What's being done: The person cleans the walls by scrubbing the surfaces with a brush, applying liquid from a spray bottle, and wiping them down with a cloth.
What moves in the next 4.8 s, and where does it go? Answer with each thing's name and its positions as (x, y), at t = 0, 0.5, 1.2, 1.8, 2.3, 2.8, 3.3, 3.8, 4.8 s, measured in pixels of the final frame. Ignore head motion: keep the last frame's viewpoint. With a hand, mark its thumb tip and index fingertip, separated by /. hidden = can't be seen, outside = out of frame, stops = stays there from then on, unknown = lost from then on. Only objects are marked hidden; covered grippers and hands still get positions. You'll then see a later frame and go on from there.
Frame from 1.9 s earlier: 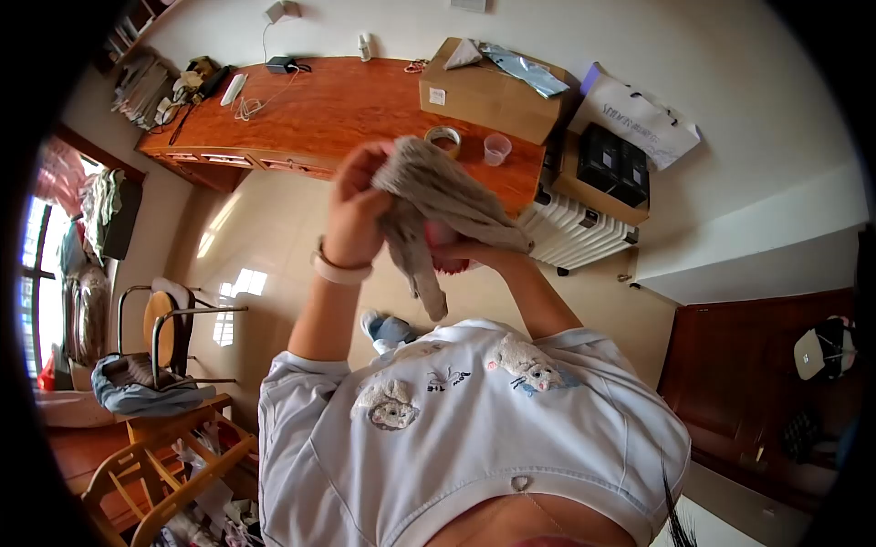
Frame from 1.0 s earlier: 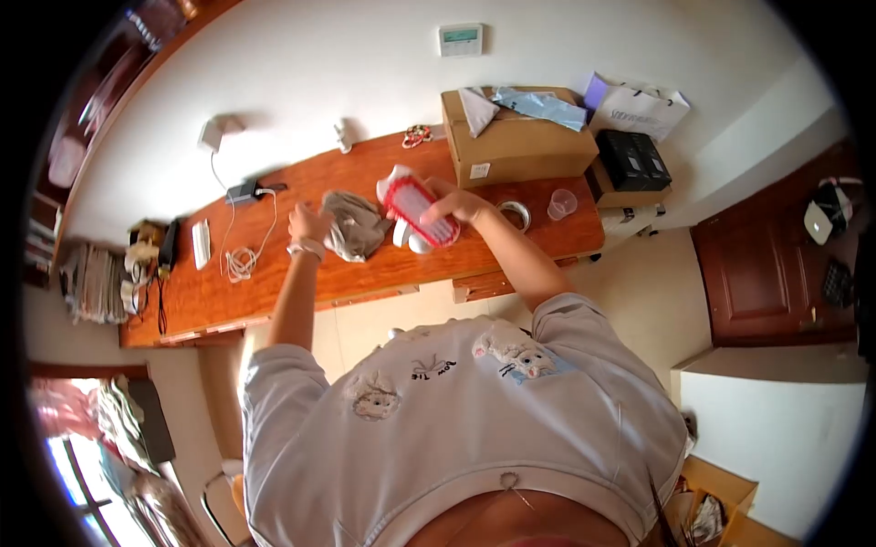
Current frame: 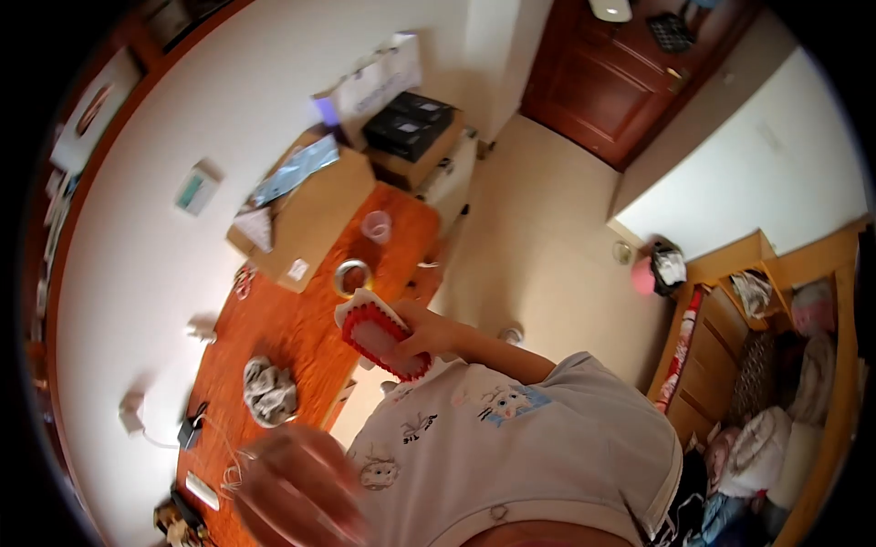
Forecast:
red and white scrub brush: (382, 338) (637, 254) (678, 243) (699, 148) (732, 168) (754, 175) (747, 163) (744, 164) (753, 186)
white spray bottle: (367, 362) hidden hidden (688, 136) (715, 153) (721, 179) (732, 146) (737, 149) (748, 175)
left hand: (187, 465)/(190, 459) (699, 323)/(729, 264) (747, 159)/(752, 135) (717, 48)/(720, 24) (713, 165)/(712, 153) (723, 178)/(723, 171) (736, 141)/(735, 141) (739, 145)/(738, 143) (750, 174)/(752, 175)
right hand: (391, 360)/(372, 337) (637, 265)/(626, 241) (675, 248)/(666, 239) (697, 149)/(695, 141) (735, 170)/(726, 158) (758, 173)/(747, 164) (754, 166)/(746, 155) (752, 167)/(743, 157) (758, 189)/(751, 179)

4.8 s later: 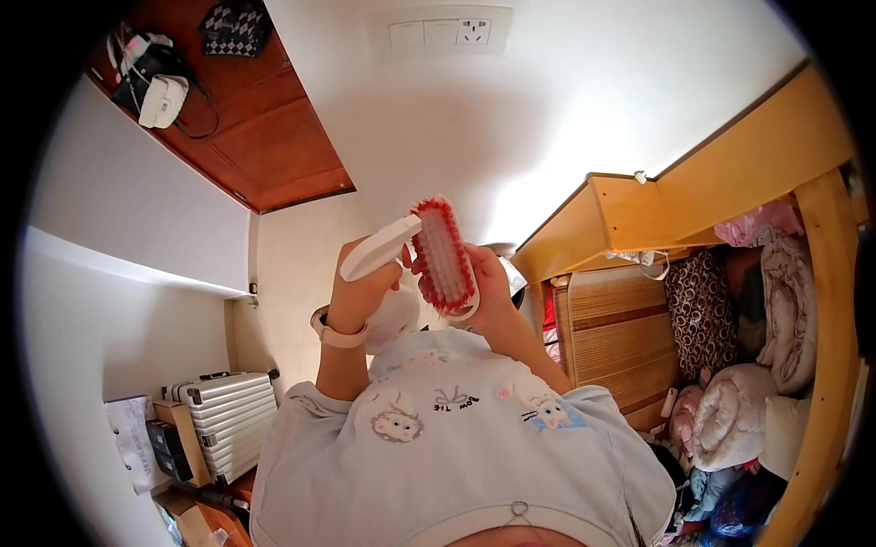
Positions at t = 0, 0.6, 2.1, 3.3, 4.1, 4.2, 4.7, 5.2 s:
red and white scrub brush: (443, 257) (453, 255) (462, 225) (491, 99) (488, 98) (478, 103) (531, 81) (501, 91)
white spray bottle: (385, 289) (392, 292) (380, 285) (335, 266) (331, 267) (334, 267) (320, 283) (313, 297)
left hand: (394, 269)/(406, 261) (405, 270)/(415, 266) (376, 267)/(393, 237) (322, 249)/(333, 221) (317, 251)/(327, 222) (319, 253)/(330, 228) (303, 268)/(313, 239) (298, 281)/(305, 251)
right hand: (466, 246)/(428, 244) (475, 247)/(442, 243) (485, 216)/(456, 210) (481, 118)/(493, 90) (476, 126)/(481, 92) (475, 125)/(472, 96) (509, 108)/(529, 73) (481, 113)/(497, 83)

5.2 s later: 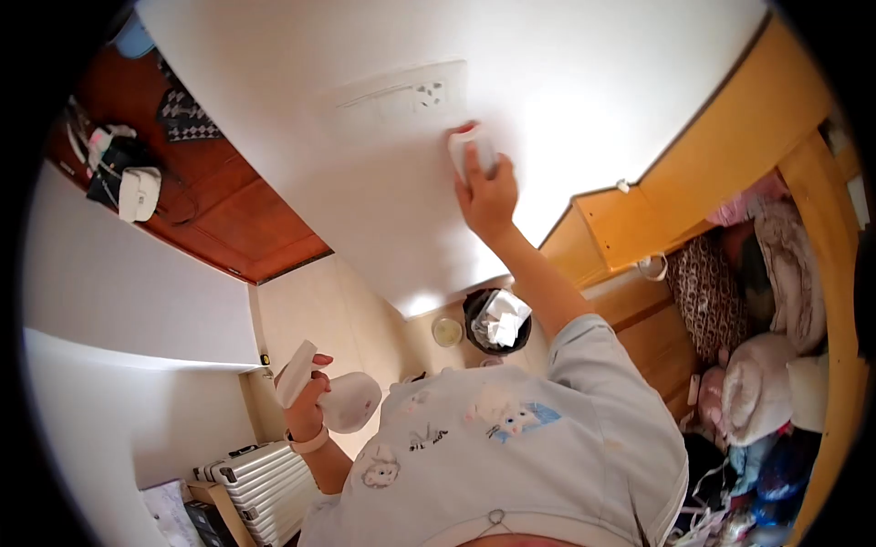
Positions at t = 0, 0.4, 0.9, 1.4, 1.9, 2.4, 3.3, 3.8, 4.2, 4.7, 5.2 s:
red and white scrub brush: (471, 150) (491, 127) (500, 113) (495, 130) (508, 105) (512, 79) (492, 140) (485, 130) (449, 159) (510, 128) (460, 146)
white spray bottle: (333, 394) (316, 399) (312, 400) (330, 390) (325, 383) (339, 376) (346, 390) (343, 397) (334, 408) (314, 420) (299, 427)
left hand: (314, 381)/(314, 351) (310, 382)/(308, 359) (307, 382)/(305, 361) (322, 375)/(319, 349) (317, 363)/(316, 342) (319, 374)/(319, 346) (324, 383)/(324, 352) (317, 391)/(318, 363) (312, 403)/(310, 371) (293, 416)/(289, 387) (280, 428)/(277, 412)
right hand: (456, 176)/(466, 145) (469, 146)/(494, 117) (477, 127)/(504, 98) (476, 153)/(493, 117) (492, 126)/(508, 90) (491, 105)/(511, 69) (488, 163)/(488, 131) (470, 156)/(478, 123) (449, 181)/(440, 153) (491, 153)/(504, 118) (451, 172)/(453, 137)

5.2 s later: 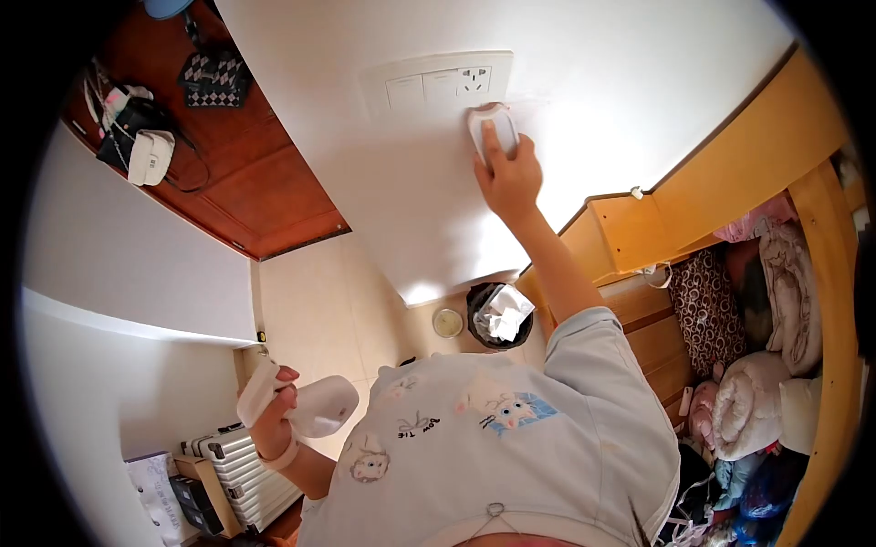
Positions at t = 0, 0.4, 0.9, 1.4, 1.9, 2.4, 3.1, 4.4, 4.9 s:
red and white scrub brush: (493, 133) (488, 133) (449, 144) (499, 140) (492, 152) (512, 128) (538, 96) (578, 84) (513, 134)
white spray bottle: (304, 402) (302, 405) (309, 410) (298, 398) (307, 393) (316, 379) (330, 371) (342, 373) (343, 376)
left hand: (283, 401)/(282, 384) (281, 403)/(279, 387) (294, 409)/(292, 391) (282, 390)/(281, 374) (295, 382)/(293, 366) (299, 368)/(299, 350) (314, 363)/(313, 344) (330, 370)/(337, 348) (331, 370)/(340, 347)
right hand: (480, 157)/(488, 122) (473, 164)/(483, 127) (432, 173)/(444, 137) (473, 160)/(505, 131) (492, 169)/(502, 135) (504, 159)/(503, 124) (522, 126)/(528, 90) (550, 101)/(579, 74) (495, 156)/(508, 126)

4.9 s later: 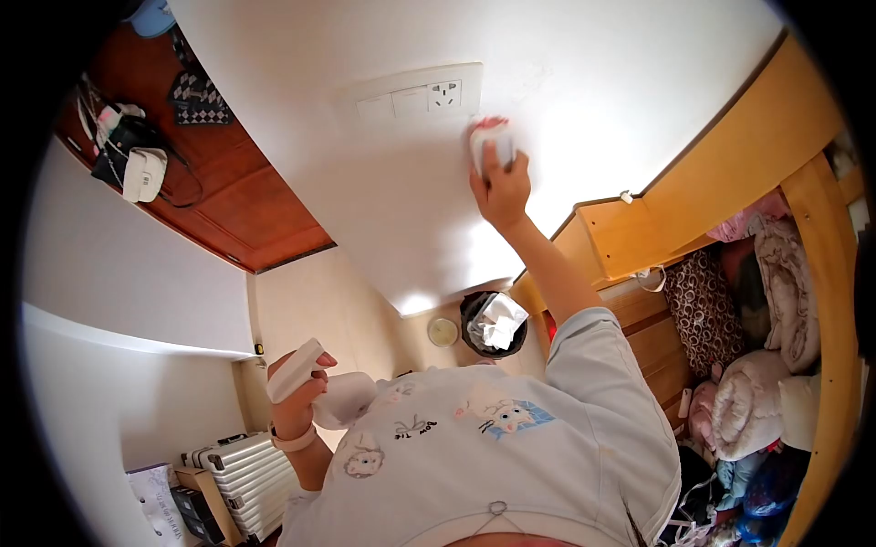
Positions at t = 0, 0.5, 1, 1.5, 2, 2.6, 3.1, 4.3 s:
red and white scrub brush: (490, 146) (511, 127) (469, 151) (518, 115) (456, 232) outside outside hidden
white spray bottle: (327, 391) (322, 399) (328, 400) (322, 403) (397, 415) outside outside outside
left hand: (316, 386)/(324, 364) (307, 392)/(311, 374) (312, 394)/(319, 374) (303, 408)/(304, 385) (388, 418)/(360, 359) outside outside unknown
right hand: (473, 170)/(484, 139) (504, 157)/(505, 121) (467, 173)/(460, 145) (507, 148)/(510, 110) (475, 208)/(430, 216) outside outside outside

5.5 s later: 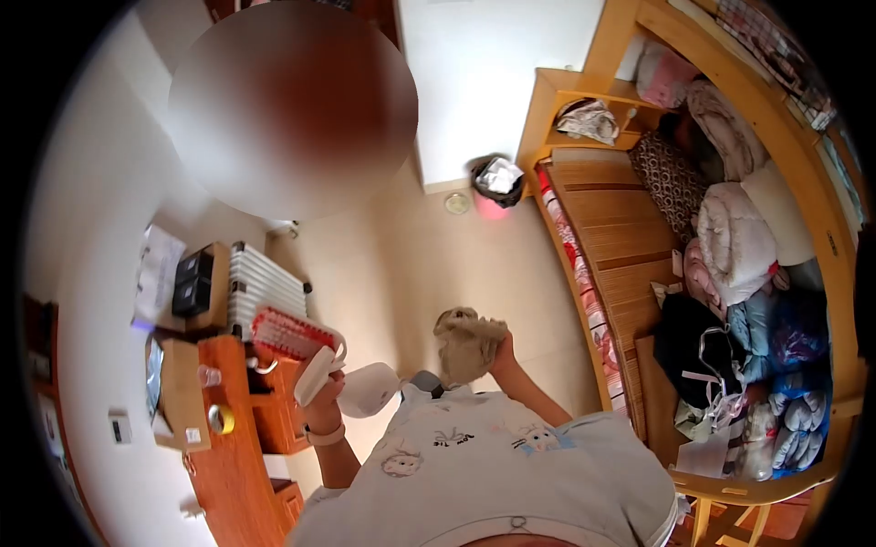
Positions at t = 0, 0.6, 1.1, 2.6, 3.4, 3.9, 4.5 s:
grey-beige cloth: (465, 343) (506, 161) (525, 21) (481, 27) (475, 24) (474, 28) (436, 52)
red and white scrub brush: (297, 335) (389, 121) (409, 83) (416, 63) (416, 66) (411, 77) (409, 79)
white spray bottle: (352, 386) (408, 155) (436, 104) (451, 77) (449, 78) (445, 88) (444, 90)
left hand: (334, 382)/(328, 356) (408, 151)/(409, 141) (431, 97)/(422, 94) (443, 72)/(431, 73) (443, 76)/(435, 75) (439, 87)/(427, 83) (437, 88)/(428, 86)
right hand: (497, 320)/(483, 318) (517, 143)/(507, 138) (525, 13)/(527, 2) (476, 20)/(473, 12) (473, 16)/(468, 11) (467, 25)/(466, 13) (429, 46)/(424, 44)

